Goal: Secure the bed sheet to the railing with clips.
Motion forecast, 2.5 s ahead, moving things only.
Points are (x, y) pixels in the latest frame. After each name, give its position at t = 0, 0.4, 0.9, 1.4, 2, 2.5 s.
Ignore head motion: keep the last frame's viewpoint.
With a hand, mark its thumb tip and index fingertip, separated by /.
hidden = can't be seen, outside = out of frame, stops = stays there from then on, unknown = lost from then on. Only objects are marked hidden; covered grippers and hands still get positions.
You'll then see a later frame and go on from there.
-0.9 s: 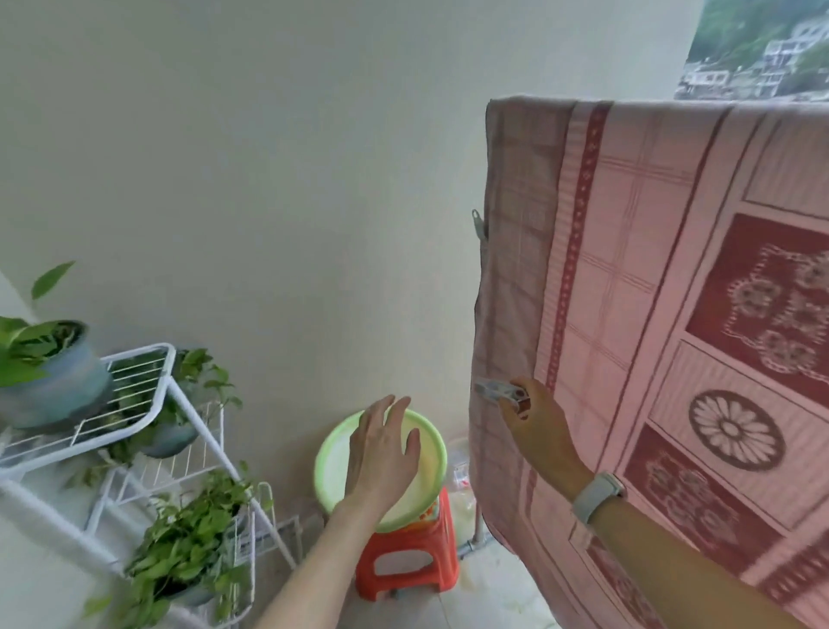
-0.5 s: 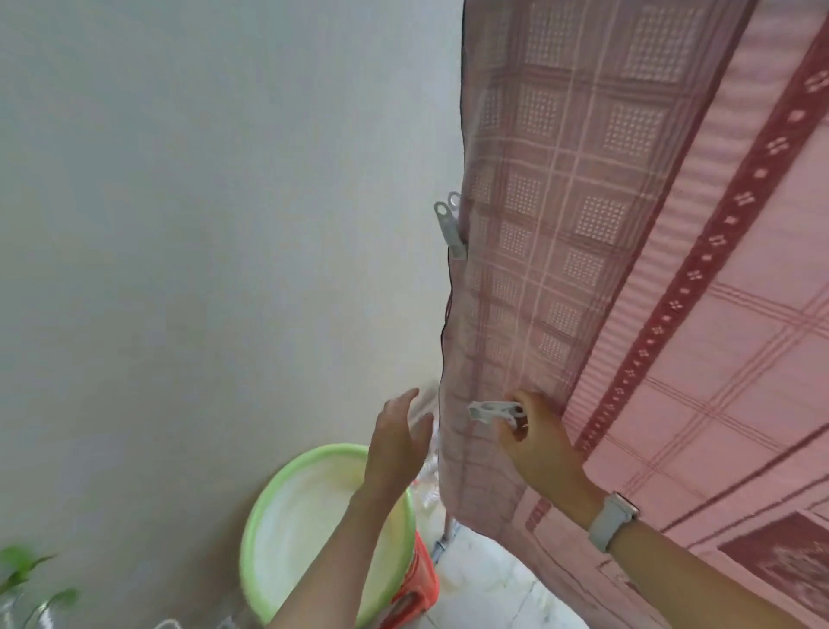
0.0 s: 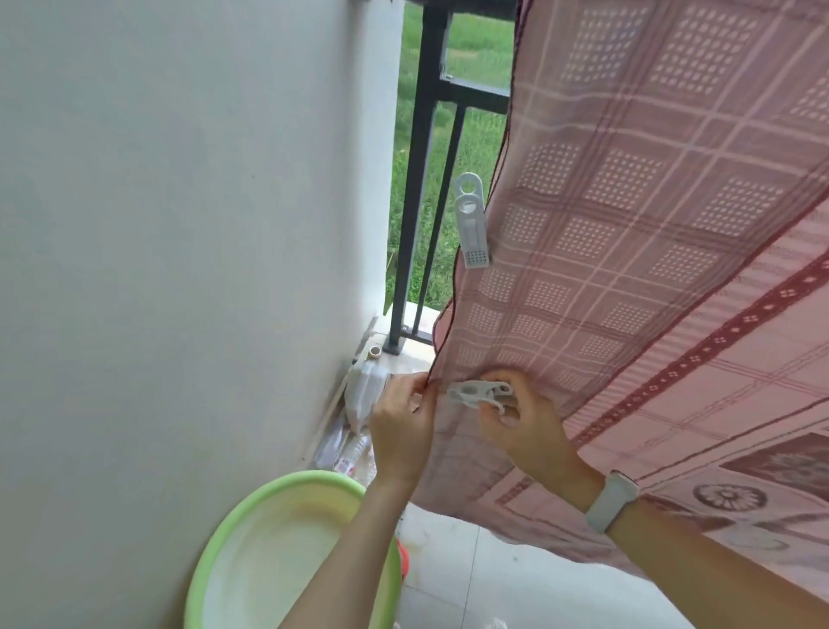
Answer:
grey plastic clip: (481, 394) (480, 392) (480, 395) (478, 403) (404, 362) (418, 362)
pink patterned bed sheet: (641, 298) (649, 308) (665, 315) (667, 306) (680, 304) (675, 304)
left hand: (434, 378)/(433, 379) (455, 395)/(455, 396) (454, 369)/(453, 358) (448, 377)/(451, 371) (421, 383)/(417, 400) (420, 381)/(423, 384)
right hand: (477, 404)/(477, 383) (449, 380)/(487, 400) (464, 375)/(475, 390) (458, 392)/(443, 356) (405, 382)/(412, 366) (426, 375)/(443, 367)

